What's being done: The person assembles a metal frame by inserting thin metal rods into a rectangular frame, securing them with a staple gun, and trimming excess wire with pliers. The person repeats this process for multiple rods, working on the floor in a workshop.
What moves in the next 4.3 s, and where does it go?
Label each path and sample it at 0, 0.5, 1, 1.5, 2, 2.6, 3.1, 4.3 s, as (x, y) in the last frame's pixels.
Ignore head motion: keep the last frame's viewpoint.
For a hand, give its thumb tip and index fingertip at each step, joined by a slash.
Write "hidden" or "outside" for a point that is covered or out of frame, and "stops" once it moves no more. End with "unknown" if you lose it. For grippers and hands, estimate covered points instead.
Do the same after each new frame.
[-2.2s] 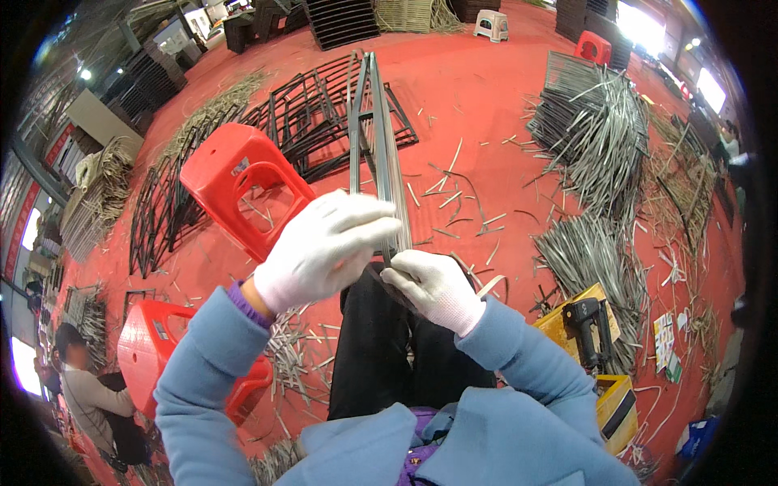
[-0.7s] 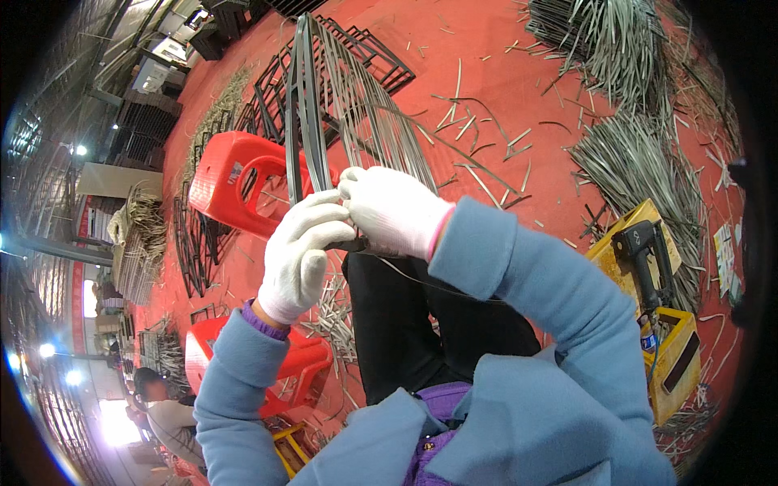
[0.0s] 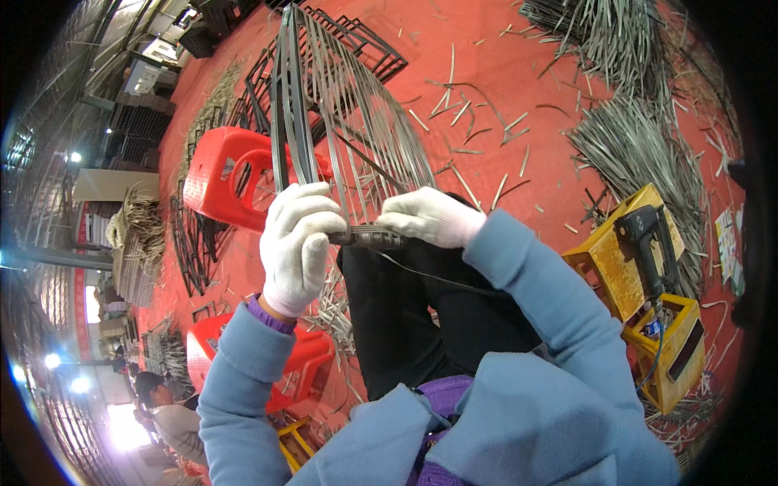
metal frame woven with gray strips: (340, 128) (342, 128) (337, 129) (328, 126) (312, 124) (331, 124) (339, 138) (339, 131)
black pneumatic staple gun: (644, 241) (644, 241) (644, 241) (644, 241) (644, 241) (644, 241) (644, 241) (479, 299)
gray plastic rattan strip: (425, 275) (430, 226) (414, 228) (415, 227) (436, 194) (478, 294) (370, 237) (447, 224)
left hand: (331, 233)/(340, 224) (343, 224)/(344, 227) (336, 236)/(342, 234) (350, 211)/(349, 219) (309, 206)/(351, 199) (356, 225)/(369, 215) (350, 245)/(341, 236) (413, 211)/(402, 205)
right hand: (376, 218)/(381, 230) (371, 312)/(376, 304) (347, 302)/(349, 295) (348, 312)/(352, 301) (363, 288)/(382, 282) (335, 306)/(347, 306) (358, 287)/(370, 281) (501, 300)/(500, 253)

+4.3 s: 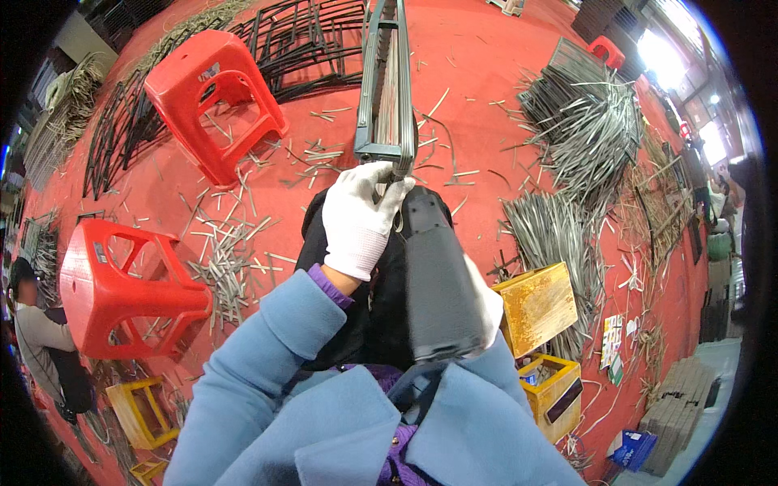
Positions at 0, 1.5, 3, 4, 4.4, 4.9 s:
metal frame woven with gray strips: (388, 91) (386, 90) (367, 73) (374, 70) (373, 57) (426, 119)
black pneumatic staple gun: (438, 279) (554, 304) stops
gray plastic rattan strip: (399, 219) (425, 278) (409, 246) (446, 217) (424, 111) (416, 113)
left hand: (408, 186)/(397, 177) (360, 104)/(363, 108) (362, 193)/(360, 211) (357, 144)/(359, 132) (349, 27)/(344, 17) (325, 72)/(316, 78)
right hand: (436, 295)/(451, 254) (541, 317)/(564, 308) (371, 282)/(374, 260) (390, 184)/(390, 167) (449, 88)/(446, 83) (474, 76)/(463, 69)

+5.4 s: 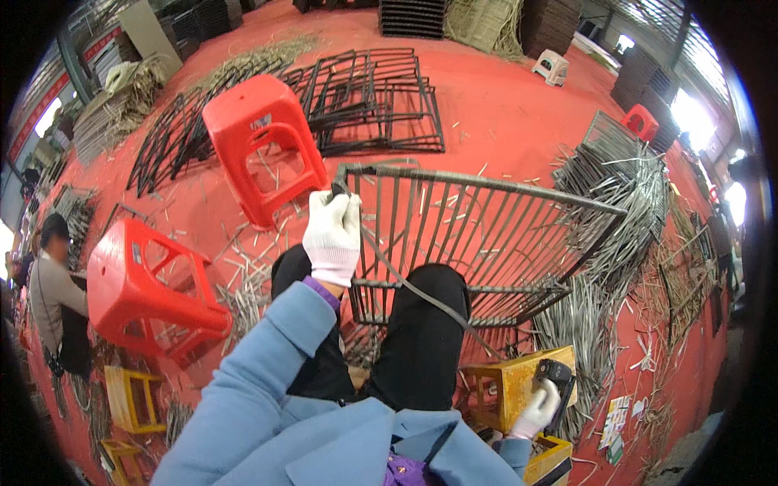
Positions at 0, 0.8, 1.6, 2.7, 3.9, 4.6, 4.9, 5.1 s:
metal frame woven with gray strips: (468, 243) (456, 239) (454, 213) (476, 242) (484, 244) (481, 242) stops
black pneumatic staple gun: (554, 383) (541, 332) (401, 240) (557, 378) stops
metal scissors: hidden hidden hidden (453, 407) (483, 404) (363, 307) (403, 300) (412, 262)
gray plastic rattan strip: (419, 292) (422, 309) (387, 293) (394, 333) (426, 317) (386, 270) (348, 179) (438, 223)
left hand: (356, 201)/(349, 209) (357, 239)/(364, 245) (351, 250)/(357, 258) (321, 259)/(326, 264) (384, 297)/(387, 281) (418, 233)/(389, 253) (382, 137)/(401, 152) (399, 194)/(402, 190)
right hand: (540, 391)/(545, 383) (542, 361)/(540, 367) (417, 290)/(426, 303) (540, 391)/(564, 381) (470, 407)/(468, 391) (349, 321)/(361, 312) (383, 311)/(400, 290) (401, 298)/(435, 257)

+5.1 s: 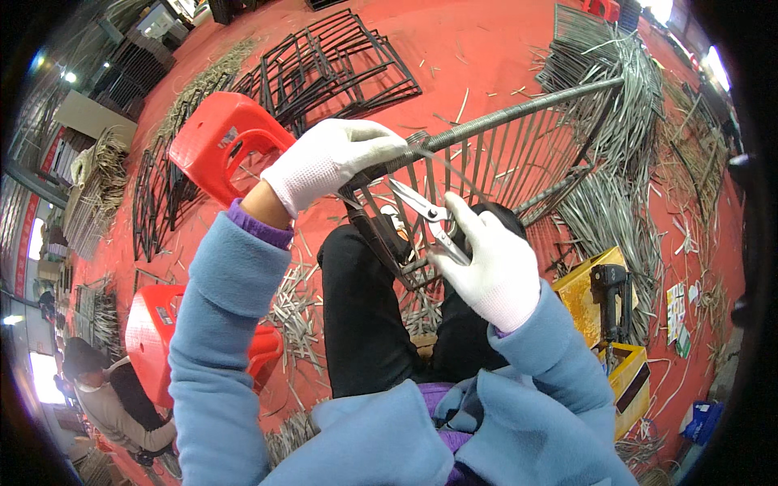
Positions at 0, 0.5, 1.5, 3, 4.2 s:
metal scissors: (432, 215) (419, 193) (428, 188) hidden hidden
gray plastic rattan strip: (444, 164) (401, 131) (394, 126) hidden hidden
long gray plastic rattan strip: hidden hidden hidden (426, 224) (386, 255)
left hand: (390, 149)/(392, 143) (354, 130)/(345, 154) (356, 126)/(353, 155) (344, 183)/(361, 171) (328, 187)/(350, 177)
right hand: (435, 257)/(454, 201) (440, 231)/(448, 165) (446, 227)/(454, 175) (519, 223)/(518, 209) (412, 154)/(441, 154)

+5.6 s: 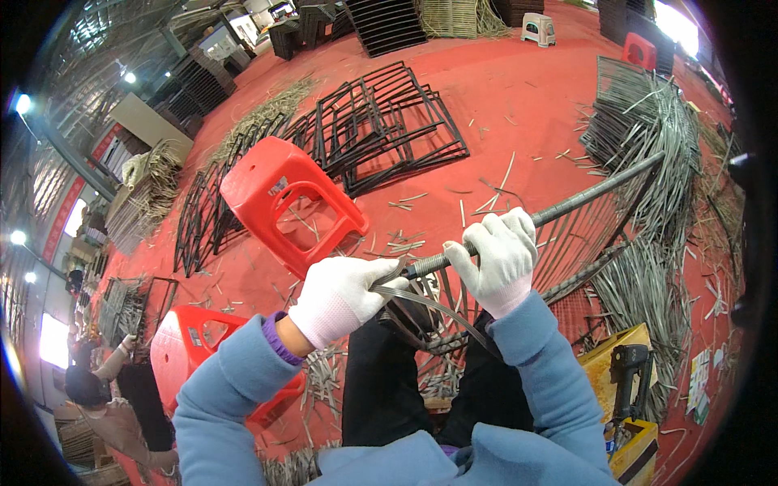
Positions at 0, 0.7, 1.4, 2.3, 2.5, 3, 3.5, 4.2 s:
metal frame woven with gray strips: (547, 249) (512, 254) (512, 254) (512, 254) (512, 254) (502, 256) (500, 259) (542, 247)
black pneumatic staple gun: (631, 374) (631, 374) (631, 374) (631, 374) (631, 374) (631, 361) (625, 361) (454, 296)
long gray plastic rattan strip: (450, 313) (377, 335) (366, 386) (364, 388) (361, 408) (418, 446) (426, 421) (393, 401)
left hand: (400, 288)/(396, 268) (362, 325)/(368, 314) (297, 372)/(313, 325) (175, 325)/(180, 329) (132, 322)/(137, 312) (362, 312)/(362, 305) (381, 312)/(380, 313) (377, 327)/(372, 332)
right hand: (450, 242)/(473, 251) (378, 338)/(377, 328) (408, 367)/(405, 350) (549, 367)/(547, 376) (542, 398)/(544, 404) (626, 380)/(642, 371) (627, 376)/(627, 375) (462, 345)/(473, 356)

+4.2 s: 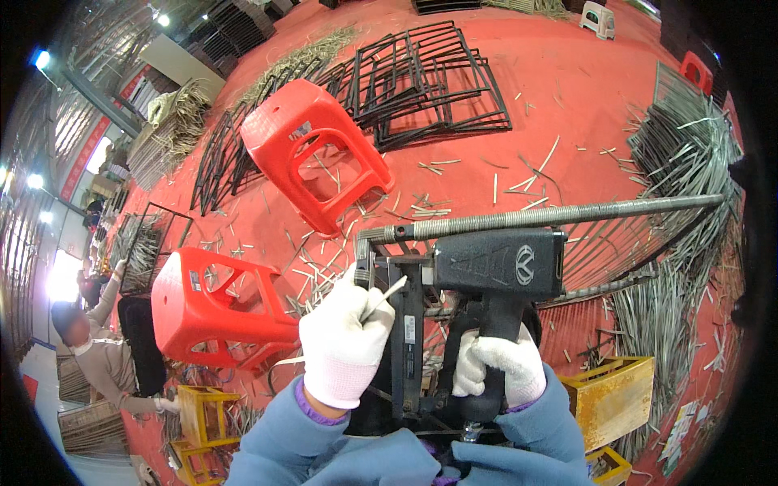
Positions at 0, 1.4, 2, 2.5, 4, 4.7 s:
metal frame woven with gray strips: (577, 249) (539, 248) (491, 214) (418, 185) (414, 196) (383, 195)
black pneumatic staple gun: (474, 298) (635, 375) (623, 414) stops
long gray plastic rattan strip: (379, 395) (401, 433) stops
short gray plastic rattan strip: hidden hidden hidden hidden (605, 238) (347, 143)
left hand: (378, 307)/(371, 312) (428, 190)/(428, 176) (329, 245)/(331, 236) (341, 161)/(341, 163) (391, 377)/(408, 359) (378, 280)/(380, 277)
right hand: (470, 350)/(479, 366) (615, 398)/(625, 386) (581, 411)/(599, 399) (479, 405)/(478, 407) (511, 350)/(498, 371) (565, 369)/(567, 351)

